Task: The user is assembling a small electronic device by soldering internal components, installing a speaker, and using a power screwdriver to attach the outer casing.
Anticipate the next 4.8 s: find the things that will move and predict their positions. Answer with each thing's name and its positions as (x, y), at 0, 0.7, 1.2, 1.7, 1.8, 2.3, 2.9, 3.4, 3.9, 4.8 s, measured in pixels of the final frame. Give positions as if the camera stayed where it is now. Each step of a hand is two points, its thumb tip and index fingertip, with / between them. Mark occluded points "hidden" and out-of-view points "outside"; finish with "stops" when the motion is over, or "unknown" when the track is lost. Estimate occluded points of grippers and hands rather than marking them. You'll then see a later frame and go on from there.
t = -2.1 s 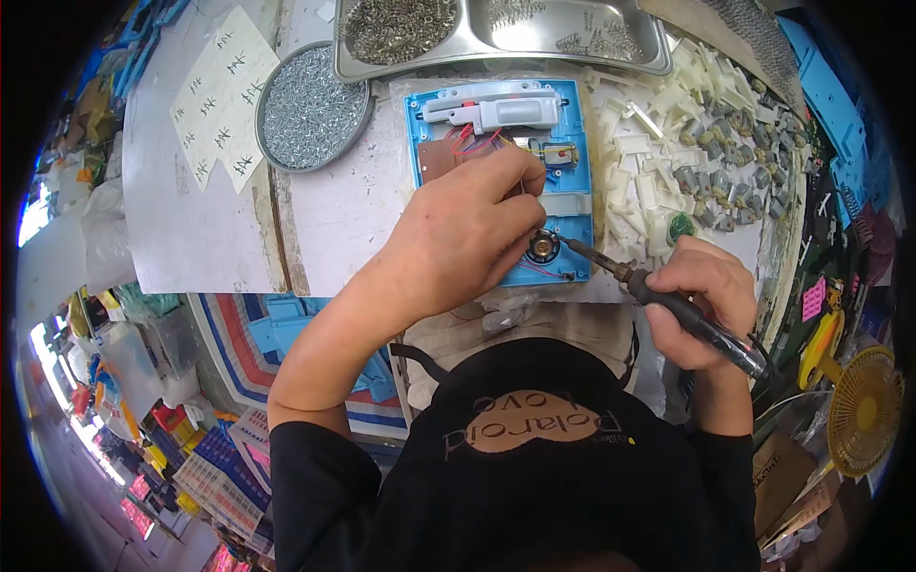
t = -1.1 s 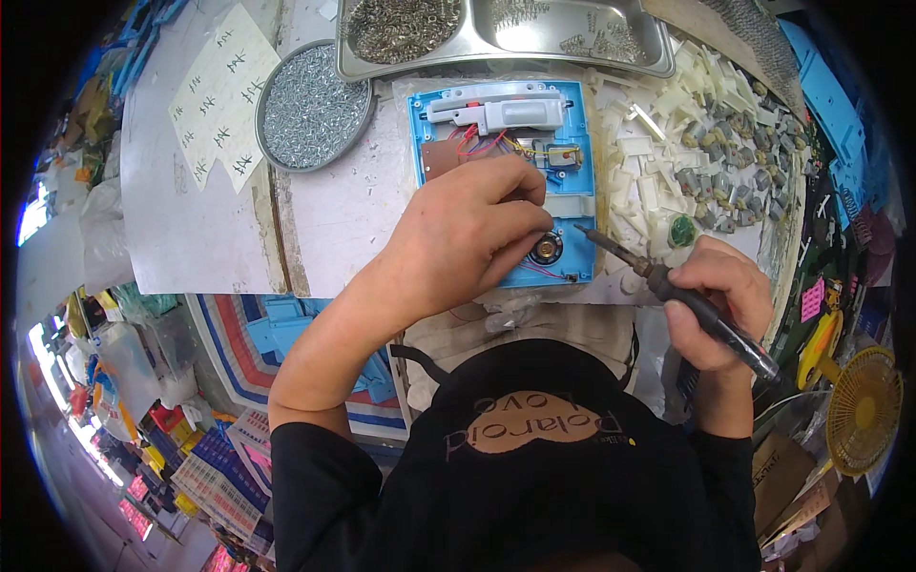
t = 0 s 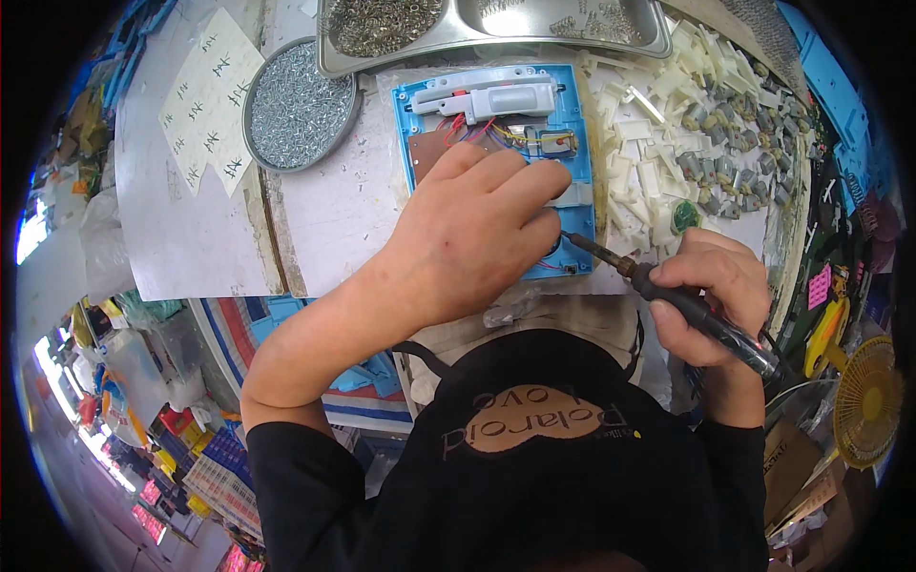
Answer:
black soldering iron: (676, 296) (672, 294) (730, 298) hidden hidden (875, 259) stops
left hand: (525, 240)/(541, 225) (522, 249)/(546, 231) (521, 245)/(546, 225) (511, 255)/(536, 243) (516, 252)/(540, 238) (465, 235)/(463, 201) (483, 234)/(490, 221) (505, 227)/(513, 213) (499, 222)/(519, 202) (507, 230)/(529, 210)
right hand: (654, 301)/(662, 274) (651, 295)/(656, 271) (710, 305)/(726, 269) (873, 300)/(876, 294) (882, 312)/(882, 305) (864, 268)/(858, 246) (543, 257)/(574, 246) (552, 245)/(576, 242) (544, 250)/(571, 241) (555, 252)/(565, 240)

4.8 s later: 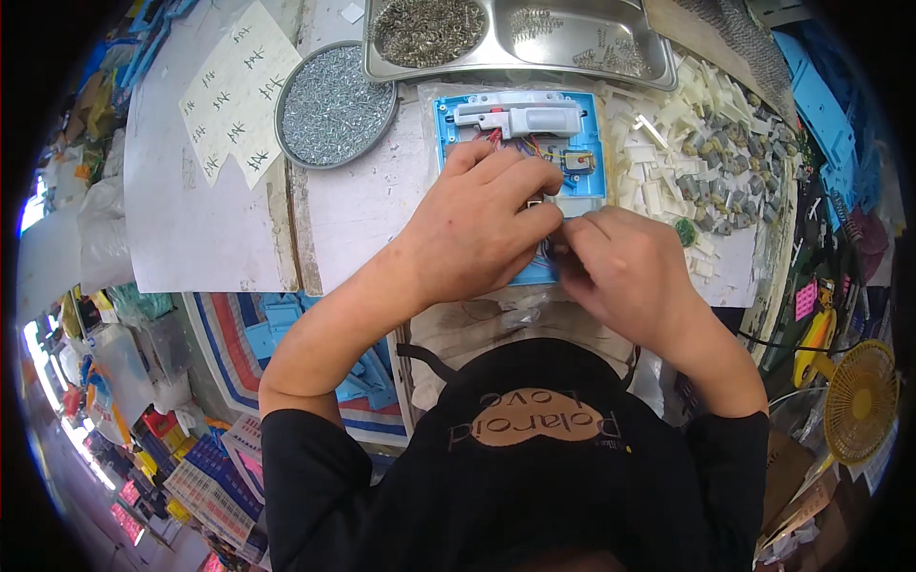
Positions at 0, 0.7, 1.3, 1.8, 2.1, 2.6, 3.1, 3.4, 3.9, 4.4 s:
left hand: (526, 238)/(549, 220) (506, 233)/(528, 212) (517, 231)/(528, 207) (516, 232)/(534, 206) (515, 237)/(547, 209) (516, 238)/(545, 212) (515, 244)/(549, 215) (504, 233)/(547, 210) (541, 199)/(564, 171) (552, 190)/(561, 166)
right hand: (568, 260)/(580, 248) (552, 254)/(568, 233) (553, 236)/(574, 234) (553, 233)/(562, 222) (564, 251)/(577, 233) (566, 262)/(581, 250) (562, 260)/(575, 243) (589, 173)/(614, 173) (594, 162)/(606, 164) (597, 166)/(611, 164)

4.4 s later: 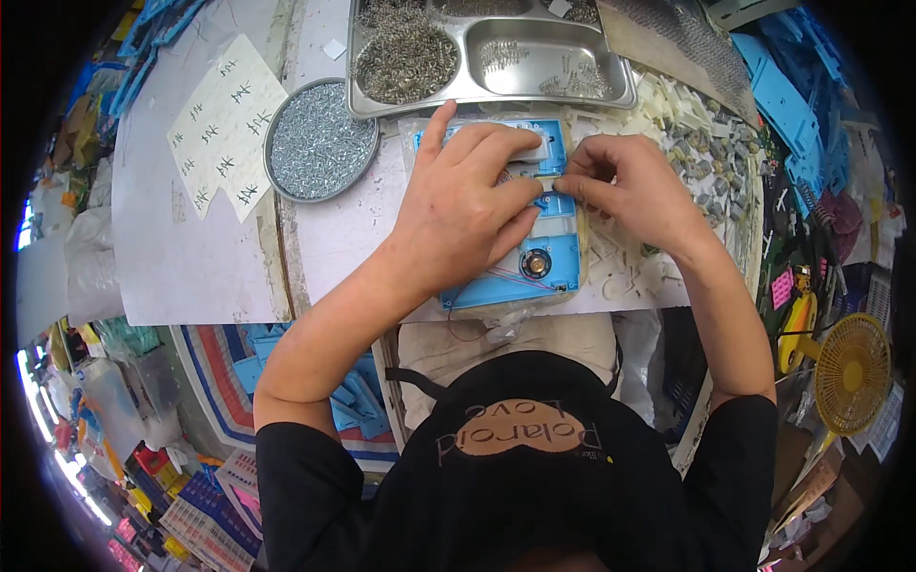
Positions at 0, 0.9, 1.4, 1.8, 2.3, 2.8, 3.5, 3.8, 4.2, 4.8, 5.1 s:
blue plastic back cover: hidden (782, 104) (741, 108) (593, 143) (517, 210) (498, 212) stops
left hand: (524, 212)/(531, 190) (504, 190)/(519, 178) (531, 152)/(549, 132) (494, 153)/(509, 125) (476, 225)/(425, 146) (449, 241)/(415, 175) (322, 162)/(311, 161) (315, 149)/(306, 153) (394, 155)/(378, 161) (433, 161)/(410, 164) (427, 168)/(407, 165)
right hand: (564, 187)/(578, 184) (792, 114)/(813, 124) unknown

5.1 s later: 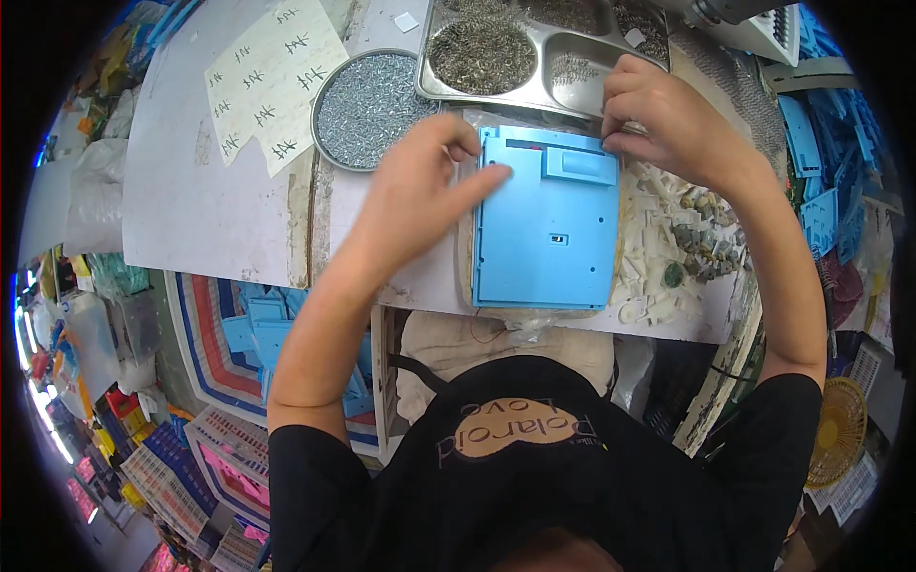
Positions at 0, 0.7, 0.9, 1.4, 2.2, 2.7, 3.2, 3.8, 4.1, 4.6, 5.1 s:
gray power screwdriver: (737, 7) hidden hidden hidden (803, 195) (803, 312) (787, 363) (747, 394) (735, 372) (767, 301) (765, 109)
left hand: (483, 162)/(463, 154) (465, 159)/(457, 154) (584, 264)/(583, 259) (460, 169)/(451, 158) (479, 187)/(476, 180) (567, 266)/(570, 260) (544, 262)/(541, 256) (547, 267)/(547, 262) stops
right hand: (613, 143)/(620, 135) (599, 225)/(605, 213) (609, 220)/(611, 208) (714, 174)/(725, 159) (824, 205)/(795, 113) (802, 409)/(811, 323) (739, 399)/(751, 335) (640, 396)/(666, 355) (613, 342)/(643, 318) (646, 253)/(670, 245) (657, 94)/(656, 94)

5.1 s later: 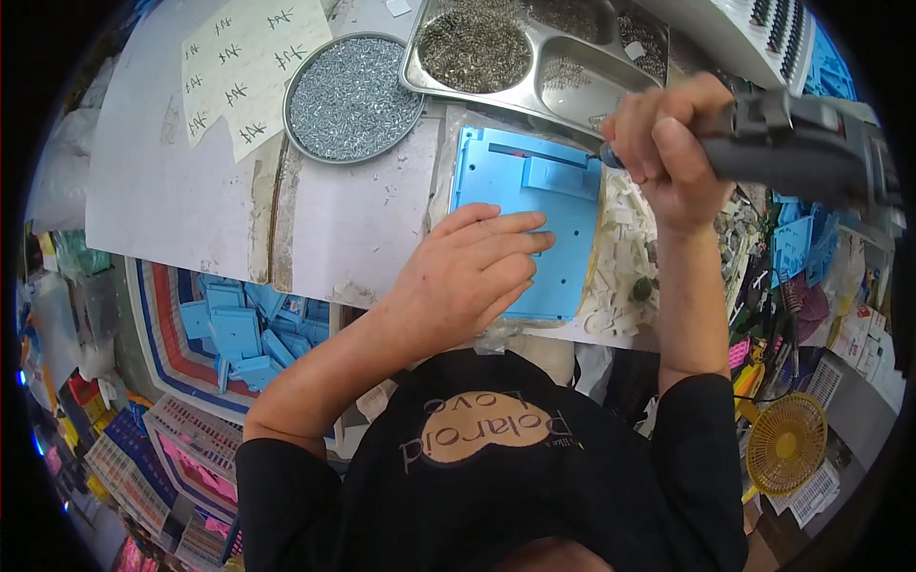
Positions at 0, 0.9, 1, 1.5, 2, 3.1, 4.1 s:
gray power screwdriver: (759, 143) (781, 377) (766, 364) (672, 52) (609, 37) (654, 333) (582, 460)
left hand: (520, 285)/(523, 277) (522, 269)/(533, 263) (505, 264)/(515, 253) (358, 115)/(351, 106) (382, 102)/(358, 113) (365, 133)/(353, 113) (454, 296)/(445, 287)
right hand: (664, 124)/(661, 121) (761, 441)/(756, 350) (742, 424)/(729, 323) (599, 39)/(550, 21) (499, 41)/(497, 45) (549, 335)/(510, 231) (507, 475)/(501, 348)

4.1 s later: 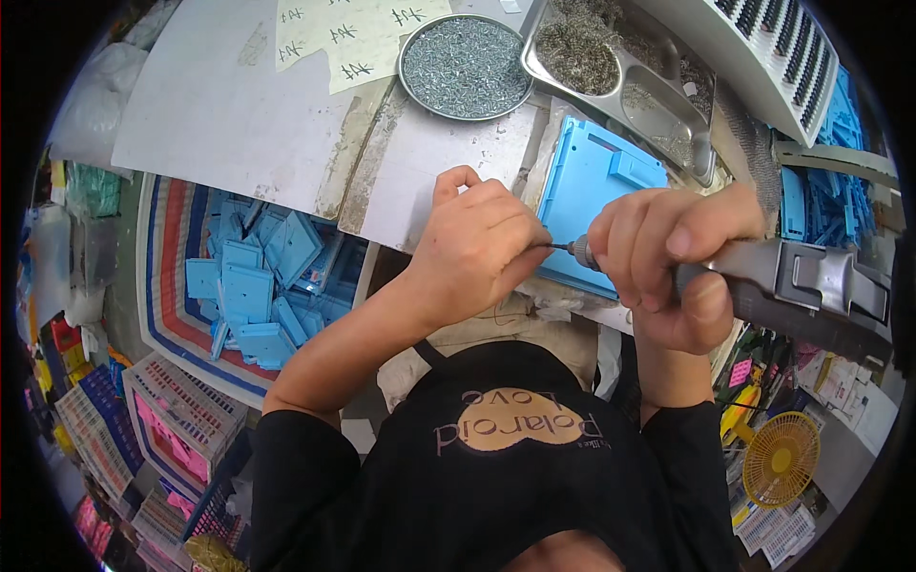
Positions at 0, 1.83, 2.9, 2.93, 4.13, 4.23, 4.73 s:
blue plastic back cover: (598, 204) (585, 209) outside outside hidden hidden hidden
gray power screwdriver: (759, 282) (814, 323) (835, 283) (838, 286) (760, 94) (760, 94) hidden
blue device housing with black insert: hidden hidden outside outside (596, 235) (589, 228) (577, 210)
left hand: (537, 257)/(536, 244) (595, 167)/(622, 131) outside outside (538, 314)/(568, 294) (529, 301)/(557, 287) (531, 288)/(569, 265)
right hand: (719, 300)/(684, 229) (801, 310)/(798, 274) (813, 266)/(803, 251) (814, 268)/(804, 255) (671, 208)/(642, 224) (657, 199)/(645, 223) (631, 249)/(647, 212)

